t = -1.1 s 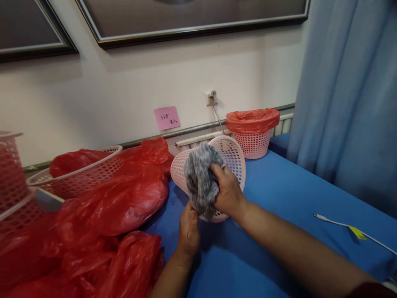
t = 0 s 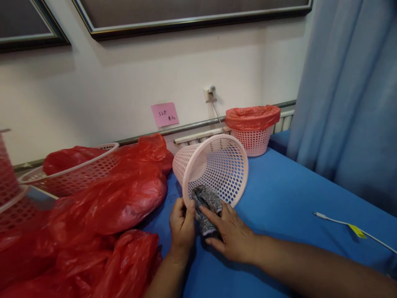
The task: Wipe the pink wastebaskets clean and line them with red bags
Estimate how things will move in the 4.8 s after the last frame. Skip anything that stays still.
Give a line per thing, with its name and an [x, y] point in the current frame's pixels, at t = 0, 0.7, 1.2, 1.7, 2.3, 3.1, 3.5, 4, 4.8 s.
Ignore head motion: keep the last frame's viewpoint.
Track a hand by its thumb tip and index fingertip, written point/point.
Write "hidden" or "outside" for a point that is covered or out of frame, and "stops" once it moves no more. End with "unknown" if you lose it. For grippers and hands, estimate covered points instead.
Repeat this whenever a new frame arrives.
gray cleaning cloth: [207, 208] [223, 192] [239, 178] [227, 199] [219, 212] [227, 196] [225, 202] [223, 200] [234, 190]
left hand: [192, 200]/[192, 212] [194, 199]/[193, 209] [192, 198]/[188, 208] [222, 210]/[222, 211] [186, 198]/[184, 201] [222, 210]/[222, 209] [209, 203]/[203, 211] [194, 200]/[186, 207] [204, 199]/[204, 202]
right hand: [209, 238]/[201, 207] [234, 204]/[225, 203] [249, 187]/[240, 185] [235, 207]/[224, 201] [231, 220]/[218, 214] [236, 205]/[225, 198] [234, 209]/[223, 200] [237, 210]/[223, 204] [241, 196]/[231, 188]

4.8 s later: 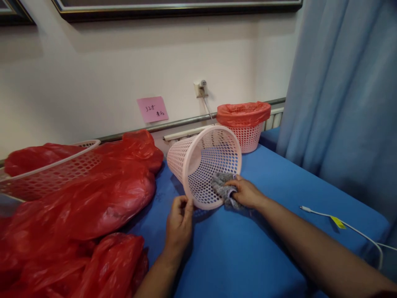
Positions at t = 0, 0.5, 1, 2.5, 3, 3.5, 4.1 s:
pink perforated wastebasket: [205, 166] [200, 174] [206, 165] [202, 166] [201, 174] [201, 172] [203, 159]
gray cleaning cloth: [225, 189] [222, 195] [218, 201] [199, 190] [209, 133] [236, 195] [196, 190]
left hand: [192, 199]/[193, 202] [172, 198]/[170, 200] [210, 207]/[212, 209] [184, 199]/[180, 193] [188, 202]/[182, 185] [185, 199]/[178, 184] [170, 206]/[187, 186]

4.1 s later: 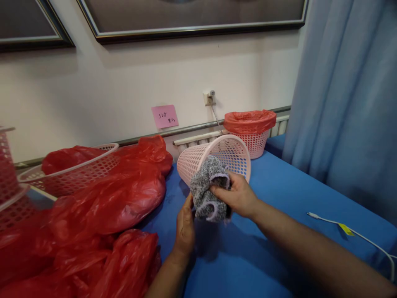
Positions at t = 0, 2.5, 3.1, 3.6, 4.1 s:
pink perforated wastebasket: [214, 162] [197, 167] [194, 164] [197, 174] [203, 174]
gray cleaning cloth: [210, 190] [216, 219] [242, 197] [244, 201] [245, 202]
left hand: [186, 203]/[198, 187] [182, 194]/[176, 187] [166, 188]/[163, 185] [152, 167]/[150, 165] [160, 158]/[158, 162]
right hand: [209, 195]/[204, 188] [217, 212]/[215, 209] [240, 192]/[244, 193] [244, 195]/[242, 196] [242, 196]/[241, 199]

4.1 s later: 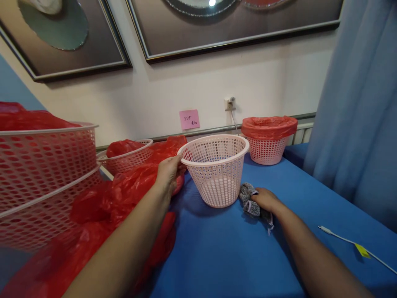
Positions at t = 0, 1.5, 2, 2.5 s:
gray cleaning cloth: [252, 203] [260, 207] stops
red plastic bag: hidden [99, 268] [159, 248] [213, 229]
left hand: [182, 152]/[180, 156] [86, 274]/[85, 268] unknown
right hand: [250, 197]/[250, 199] [241, 208]/[236, 208] [219, 229]/[216, 207] [241, 207]/[241, 205]

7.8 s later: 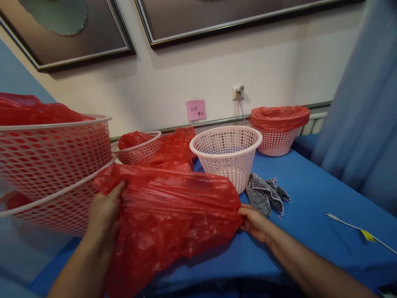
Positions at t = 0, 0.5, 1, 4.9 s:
red plastic bag: [171, 217] [136, 119] [224, 130] [222, 147]
right hand: [234, 216]/[231, 212] [229, 141]/[228, 138] [255, 117]/[254, 117] [243, 125]/[244, 126]

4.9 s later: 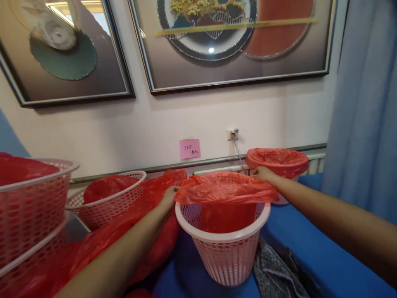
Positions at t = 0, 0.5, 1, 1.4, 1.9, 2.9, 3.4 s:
red plastic bag: [225, 197] [225, 199] [221, 201] [219, 206] [221, 208] [219, 211] [222, 208]
right hand: [248, 171]/[248, 171] [273, 210]/[269, 199] [269, 213]/[262, 206] [271, 215]/[264, 212] [275, 229]/[271, 231] [235, 242]/[229, 230] [238, 236]/[244, 242]

